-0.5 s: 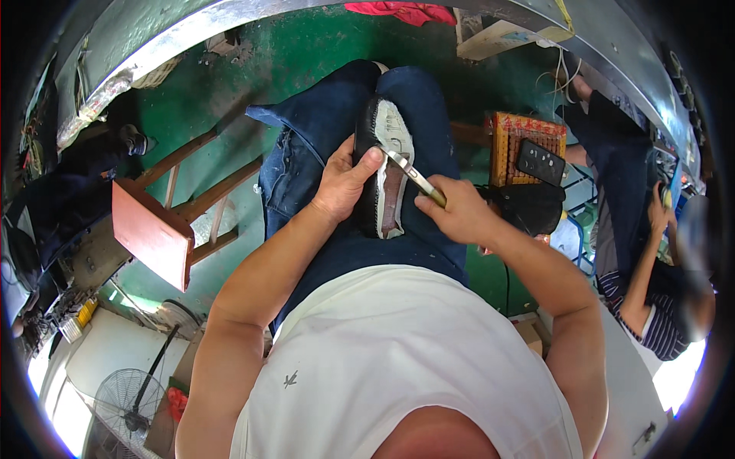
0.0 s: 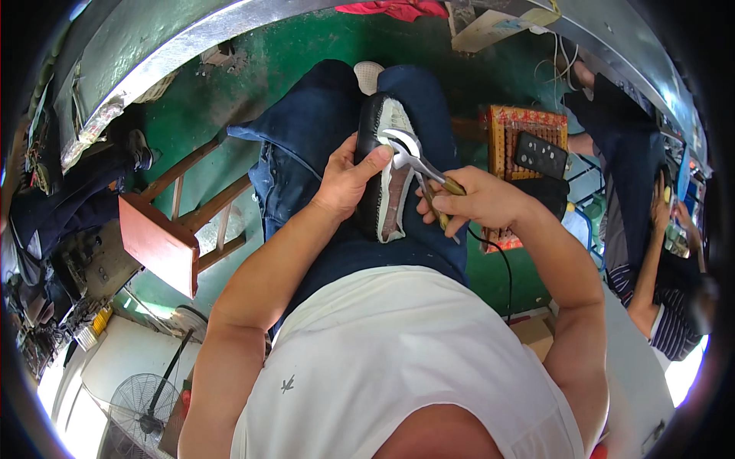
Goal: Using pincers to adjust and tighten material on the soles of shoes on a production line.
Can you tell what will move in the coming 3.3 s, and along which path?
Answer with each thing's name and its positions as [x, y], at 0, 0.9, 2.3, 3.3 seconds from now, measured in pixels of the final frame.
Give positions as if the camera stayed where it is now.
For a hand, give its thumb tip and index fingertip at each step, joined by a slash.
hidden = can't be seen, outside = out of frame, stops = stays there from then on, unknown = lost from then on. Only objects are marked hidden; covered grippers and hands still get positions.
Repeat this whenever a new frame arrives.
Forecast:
metal pincers: [423, 172] [439, 159] [419, 182] [427, 221]
left hand: [388, 149]/[389, 135] [395, 139]/[389, 139] [391, 144]/[386, 140] [394, 164]/[367, 131]
right hand: [431, 190]/[429, 203] [458, 184]/[444, 182] [444, 200]/[445, 173] [437, 230]/[452, 217]

